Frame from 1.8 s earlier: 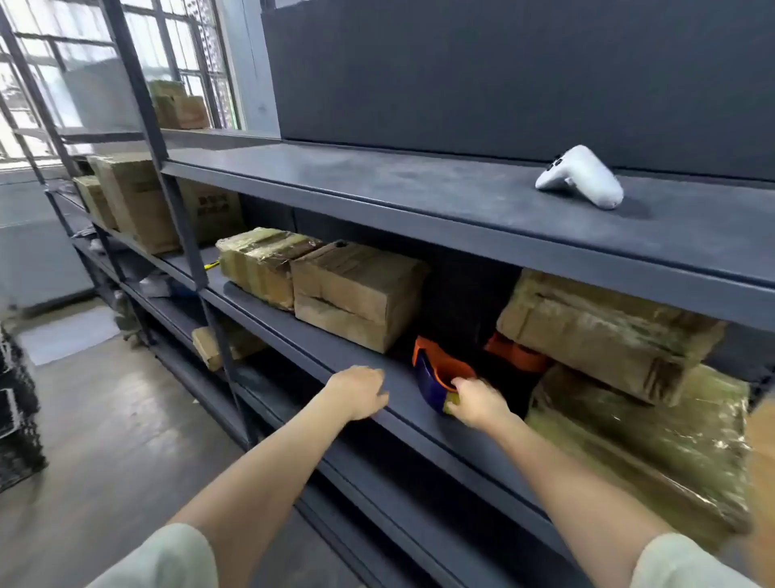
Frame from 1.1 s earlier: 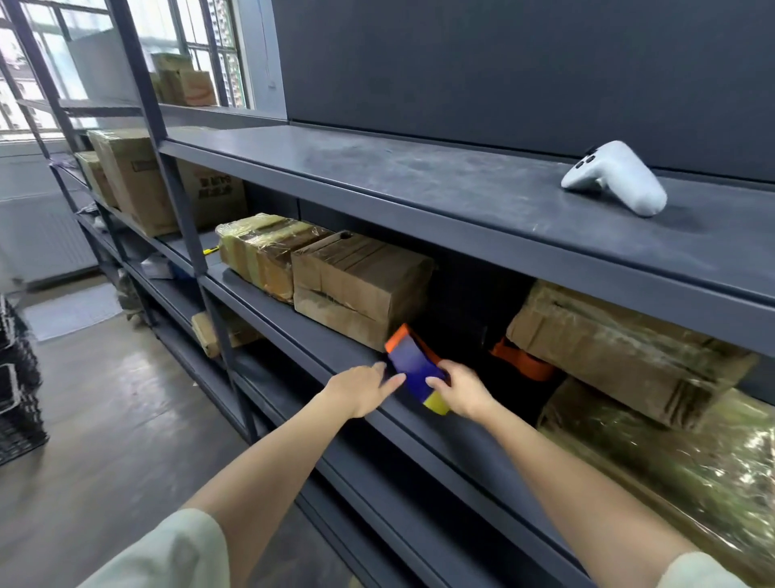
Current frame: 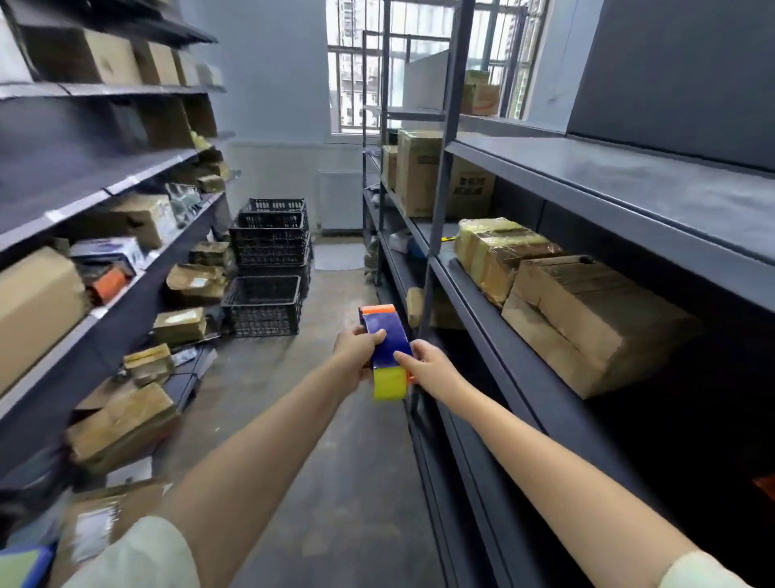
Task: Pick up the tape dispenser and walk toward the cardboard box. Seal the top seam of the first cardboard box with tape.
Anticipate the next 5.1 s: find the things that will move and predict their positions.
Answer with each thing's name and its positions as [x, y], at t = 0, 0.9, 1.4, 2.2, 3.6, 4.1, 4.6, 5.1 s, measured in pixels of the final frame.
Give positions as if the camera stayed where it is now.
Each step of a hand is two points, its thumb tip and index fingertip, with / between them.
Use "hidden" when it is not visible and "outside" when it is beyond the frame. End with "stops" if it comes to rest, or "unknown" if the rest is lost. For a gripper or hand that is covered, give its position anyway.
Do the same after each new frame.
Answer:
orange and blue tape dispenser: [386, 350] [295, 221] [319, 176] [335, 129] [385, 122] stops
left hand: [383, 334]/[383, 332] [303, 239]/[308, 238] [319, 192]/[321, 195] [345, 146]/[348, 150] [403, 145]/[403, 148] [399, 146]/[405, 145] [397, 142]/[400, 146] [400, 147]/[409, 149]
right hand: [392, 356]/[398, 361] [311, 240]/[307, 251] [327, 198]/[323, 203] [349, 153]/[349, 157] [403, 141]/[406, 144] [391, 148]/[404, 136] stops

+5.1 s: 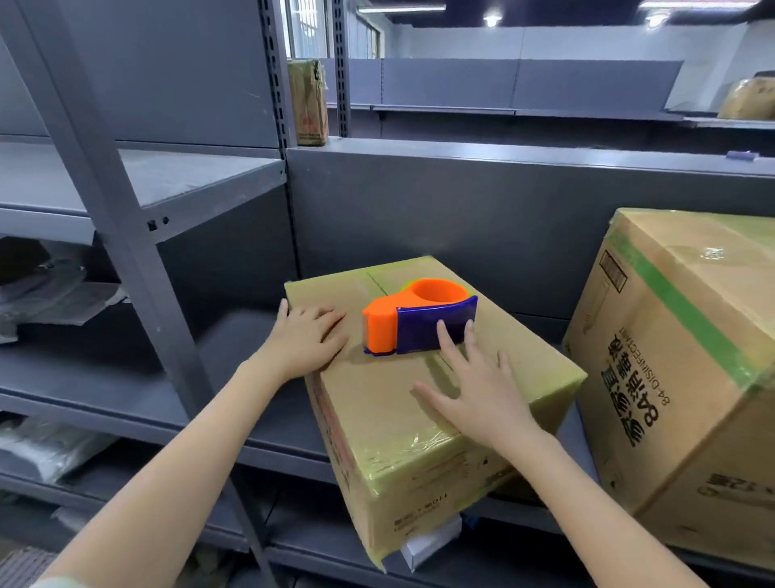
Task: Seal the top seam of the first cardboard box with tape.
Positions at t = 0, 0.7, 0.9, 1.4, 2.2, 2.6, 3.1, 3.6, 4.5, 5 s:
orange and blue tape dispenser: [419, 318] [419, 318] [419, 318] [451, 294] [430, 267] [382, 254] [374, 250] [375, 256] [383, 261] [373, 261]
cardboard box with red stripe: [424, 398] [410, 391] [423, 379] [428, 376] stops
left hand: [349, 327]/[343, 309] [395, 410]/[377, 323] [441, 398]/[389, 322] [453, 330]/[430, 313] [381, 273]/[389, 281] [342, 255]/[352, 257] [347, 270]/[351, 250] [340, 260]/[356, 266] [340, 283]/[345, 284] [332, 284]/[337, 281]
right hand: [414, 376]/[440, 314] [440, 376]/[460, 322] [464, 356]/[467, 313] [462, 293]/[442, 282] [429, 242]/[429, 261] [392, 230]/[390, 242] [391, 229]/[390, 243] [381, 236]/[381, 251] [376, 234]/[375, 237] [377, 278]/[351, 239]

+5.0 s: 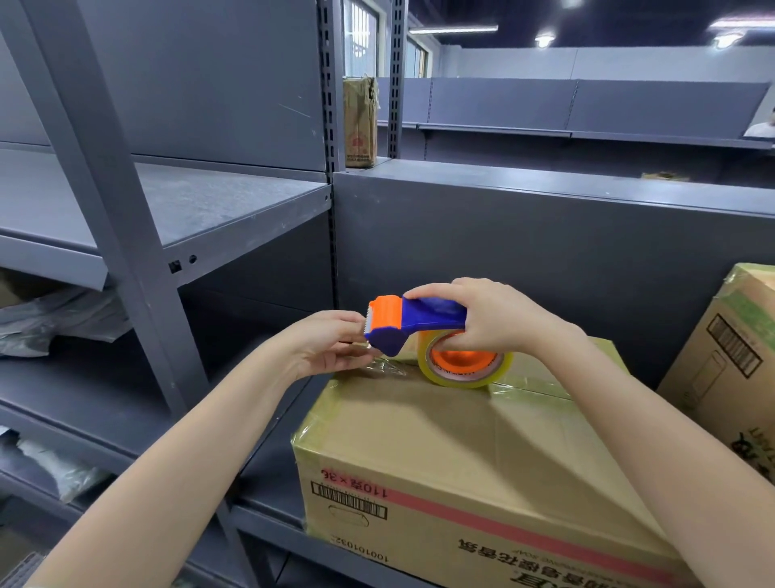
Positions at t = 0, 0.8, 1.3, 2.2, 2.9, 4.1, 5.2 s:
orange and blue tape dispenser: [441, 338] [477, 360] [470, 358] [467, 359] [521, 366] [480, 367] [565, 392]
cardboard box with red stripe: [481, 456] [481, 456] [481, 456] [481, 456] [479, 450] [411, 444] [404, 440]
left hand: [375, 335]/[381, 332] [338, 323]/[331, 332] [351, 347]/[348, 362] [387, 369]/[386, 337] [385, 368]/[389, 334] [416, 406]/[410, 344] [496, 437]/[475, 362]
right hand: [432, 337]/[403, 286] [457, 342]/[419, 309] [449, 342]/[413, 313] [445, 344]/[406, 322] [505, 350]/[461, 321] [459, 352]/[422, 330] [520, 382]/[492, 349]

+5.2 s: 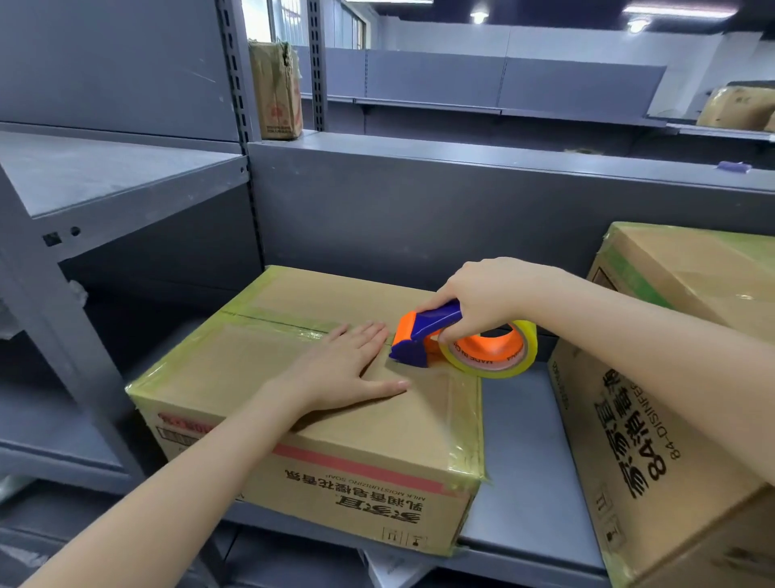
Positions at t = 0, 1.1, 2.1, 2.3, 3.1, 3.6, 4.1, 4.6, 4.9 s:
orange and blue tape dispenser: [465, 339] [539, 374] [568, 393] [521, 465] [503, 306] [360, 308] [379, 320] stops
cardboard box with red stripe: [327, 400] [312, 403] [312, 402] [312, 402] [312, 402] [325, 410] [313, 410] [368, 437] [373, 437]
left hand: [406, 385]/[392, 322] [479, 422]/[449, 341] [465, 403]/[457, 342] [460, 401]/[456, 340] [346, 338]/[356, 311] [275, 322]/[275, 297] [277, 323]/[275, 297] [294, 357]/[277, 361] [311, 350]/[314, 319]
right hand: [426, 334]/[404, 308] [504, 362]/[467, 324] [521, 387]/[486, 355] [481, 466]/[463, 423] [490, 299]/[480, 249] [352, 357]/[351, 302] [279, 391]/[304, 340] [404, 386]/[388, 363] [337, 395]/[367, 351]

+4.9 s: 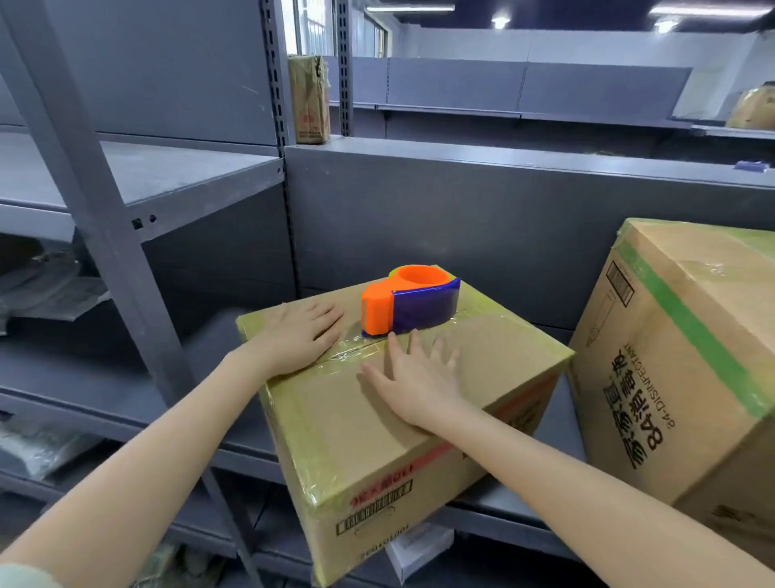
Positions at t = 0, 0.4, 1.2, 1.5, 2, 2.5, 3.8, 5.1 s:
orange and blue tape dispenser: [412, 299] [412, 299] [398, 278] [401, 279] [389, 287] [367, 371] [375, 374] [451, 387]
cardboard box with red stripe: [394, 406] [383, 409] [398, 382] stops
left hand: [340, 327]/[342, 302] [371, 366]/[332, 353] [371, 291]/[374, 281] [373, 289]/[378, 285] [324, 277]/[332, 293] [311, 347]/[305, 346] [274, 373]/[254, 386] [300, 387]/[311, 336]
right hand: [363, 363]/[389, 329] [418, 357]/[399, 341] [433, 277]/[414, 244] [417, 281]/[424, 276] [384, 313]/[377, 245] [349, 375]/[327, 301] [340, 368]/[319, 341] [415, 381]/[379, 347]

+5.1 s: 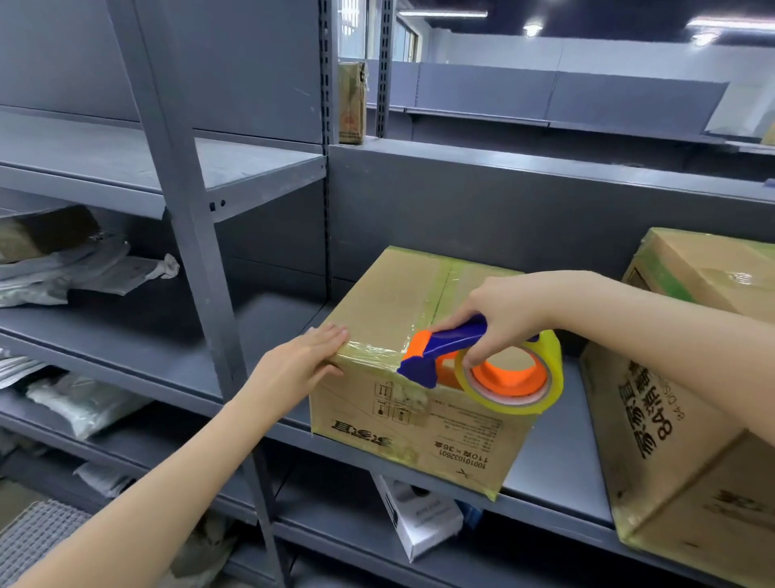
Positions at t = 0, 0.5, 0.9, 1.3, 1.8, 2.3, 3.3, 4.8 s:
orange and blue tape dispenser: [484, 363] [496, 372] [511, 374] [558, 390] [554, 395] [594, 427] [615, 452] [611, 372]
left hand: [342, 361]/[353, 317] [402, 401]/[406, 345] [391, 417]/[401, 362] [399, 409]/[400, 351] [440, 409]/[450, 372] [427, 408]/[432, 371] [467, 424]/[474, 390] [463, 434]/[475, 395]
right hand: [452, 358]/[418, 328] [462, 363]/[429, 336] [483, 367]/[444, 333] [525, 383]/[485, 353] [526, 392]/[485, 347] [562, 418]/[513, 372] [562, 431]/[531, 400] [576, 335]/[565, 302]

